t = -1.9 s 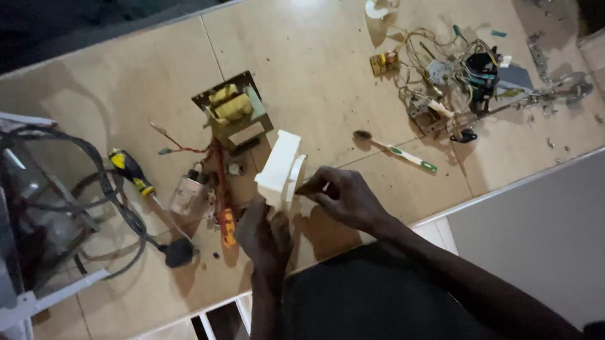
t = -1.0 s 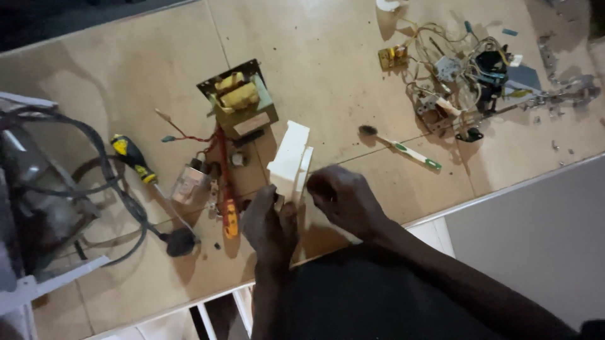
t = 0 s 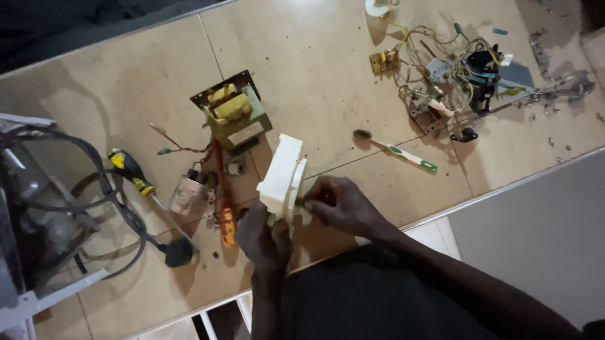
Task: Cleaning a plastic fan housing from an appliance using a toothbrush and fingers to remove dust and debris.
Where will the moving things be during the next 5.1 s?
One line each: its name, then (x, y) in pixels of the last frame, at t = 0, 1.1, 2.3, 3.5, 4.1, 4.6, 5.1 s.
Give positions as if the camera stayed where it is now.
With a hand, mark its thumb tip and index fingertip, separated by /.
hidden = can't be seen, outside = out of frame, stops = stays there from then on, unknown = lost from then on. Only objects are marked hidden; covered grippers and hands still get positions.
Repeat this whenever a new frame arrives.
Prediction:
white plastic fan housing: (283, 178) (281, 173) (282, 140) (277, 145) stops
small metal scraper blade: (300, 200) (318, 166) (301, 145) (299, 159) (300, 157) (294, 178) (294, 175)
left hand: (284, 228)/(275, 202) (275, 179)/(273, 194) (284, 107)/(273, 144) (278, 114)/(271, 149) (279, 115)/(268, 148) (282, 117)/(270, 153) (282, 120)/(270, 158)
right hand: (308, 207)/(310, 204) (326, 169)/(329, 168) (308, 145)/(314, 152) (308, 163)/(306, 163) (309, 157)/(311, 161) (302, 179)/(301, 177) (300, 174)/(299, 171)

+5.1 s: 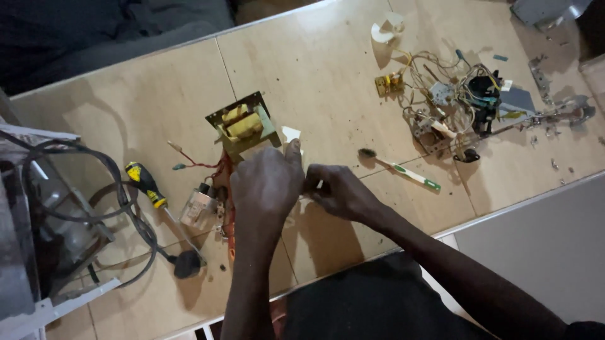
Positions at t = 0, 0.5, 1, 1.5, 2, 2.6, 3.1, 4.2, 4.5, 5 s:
small metal scraper blade: (303, 193) (303, 190) (304, 187) (296, 206) (300, 189) (305, 169) (304, 172) hidden hidden (300, 194)
right hand: (309, 192)/(308, 189) (312, 192)/(310, 187) (310, 190)/(309, 186) (305, 209)/(306, 202) (305, 209)/(306, 208) (317, 173)/(315, 178) (314, 174)/(315, 177) (311, 193)/(308, 190) (312, 205)/(307, 205) (308, 198)/(307, 194)

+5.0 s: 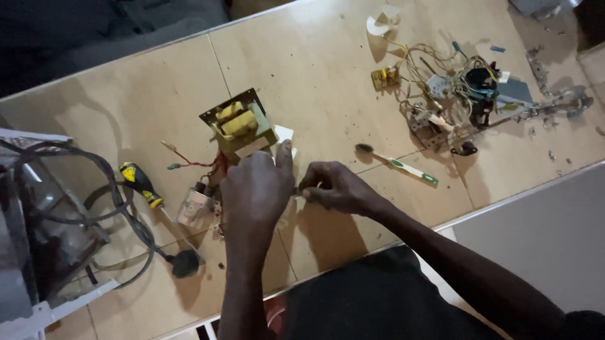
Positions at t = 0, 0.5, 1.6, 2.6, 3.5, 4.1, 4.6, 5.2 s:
white plastic fan housing: (281, 165) (284, 167) (284, 171) (292, 173) (289, 178) (283, 177) stops
small metal scraper blade: (297, 192) (296, 196) (303, 176) (324, 173) (308, 183) (309, 192) (307, 187) (304, 208)
left hand: (287, 142)/(273, 177) (292, 147)/(273, 185) (284, 142)/(276, 177) (310, 176)/(308, 141) (304, 175)/(302, 138) (299, 174)/(296, 139) (296, 173)/(292, 136) (296, 171)/(291, 136)
right hand: (305, 195)/(304, 192) (301, 197)/(301, 195) (311, 178)/(309, 172) (330, 178)/(328, 175) (323, 196)/(320, 187) (326, 200)/(321, 195) (319, 193)/(317, 190) (314, 209)/(314, 209)

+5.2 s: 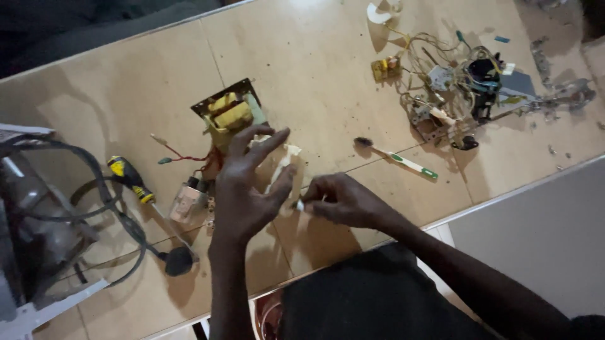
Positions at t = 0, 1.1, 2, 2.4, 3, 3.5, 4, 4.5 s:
white plastic fan housing: (275, 171) (282, 172) (282, 172) (282, 170) (287, 173) (291, 174) (292, 182) (305, 174)
small metal scraper blade: (300, 205) (311, 177) (313, 163) (309, 180) (303, 206) (304, 213) (340, 186) (357, 180)
left hand: (292, 168)/(286, 131) (302, 171)/(298, 134) (301, 170)/(299, 133) (300, 169)/(298, 131) (306, 175)/(306, 136) (308, 173)/(311, 136) (273, 164)/(267, 132) (265, 185)/(256, 167)
right hand: (311, 206)/(310, 206) (320, 190)/(321, 185) (327, 174)/(324, 169) (306, 218)/(314, 224) (309, 210)/(313, 209) (309, 215)/(311, 216) (351, 187)/(339, 191) (368, 187)/(365, 184)

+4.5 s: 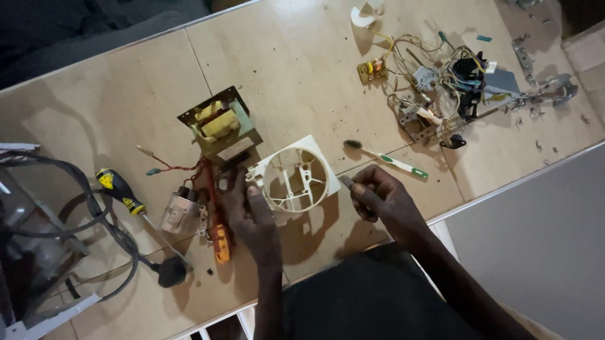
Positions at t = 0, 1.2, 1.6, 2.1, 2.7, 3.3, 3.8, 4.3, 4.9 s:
small metal scraper blade: (346, 181) (318, 170) (323, 180) (271, 165) (308, 164) (291, 159) (313, 189) (308, 155) (322, 167)
left hand: (253, 190)/(244, 172) (311, 218)/(260, 165) (311, 218)/(260, 166) (308, 216)/(254, 169) (308, 215)/(248, 167) (305, 218)/(246, 167) (315, 203)/(243, 174) (302, 209)/(248, 183) (316, 201)/(254, 185)
right hand: (357, 188)/(354, 184) (319, 169)/(319, 166) (328, 175)/(325, 178) (266, 148)/(265, 161) (315, 158)/(306, 165) (294, 156)/(291, 160) (325, 194)/(315, 187) (323, 156)/(316, 158) (327, 172)/(324, 175)

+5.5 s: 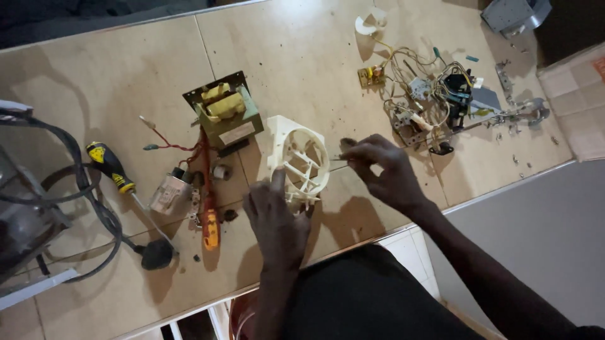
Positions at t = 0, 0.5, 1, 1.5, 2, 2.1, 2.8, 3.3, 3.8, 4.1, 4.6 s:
white plastic fan housing: (298, 162) (295, 168) (307, 176) (304, 173) (307, 169) (304, 173) (306, 171) (336, 167) (324, 161) (334, 154) (431, 116)
small metal scraper blade: (337, 158) (310, 205) (314, 201) (290, 184) (282, 188) (287, 185) (325, 169) hidden hidden hidden hidden
left hand: (311, 200)/(282, 170) (325, 198)/(271, 180) (316, 214)/(269, 169) (316, 214)/(274, 167) (316, 215)/(276, 167) (315, 215)/(275, 166) (307, 210)/(274, 166) (305, 201)/(297, 171) (266, 202)/(253, 181) (261, 207)/(270, 211) (353, 274)/(355, 237)
right hand: (349, 159)/(343, 153) (324, 212)/(315, 204) (323, 209)/(321, 194) (299, 183)/(292, 185) (294, 190)/(290, 185) (311, 153)/(306, 153) (340, 181)/(332, 167) (376, 167)/(363, 166) (333, 180)/(348, 165) (339, 171)/(346, 167) (423, 148)/(421, 153)

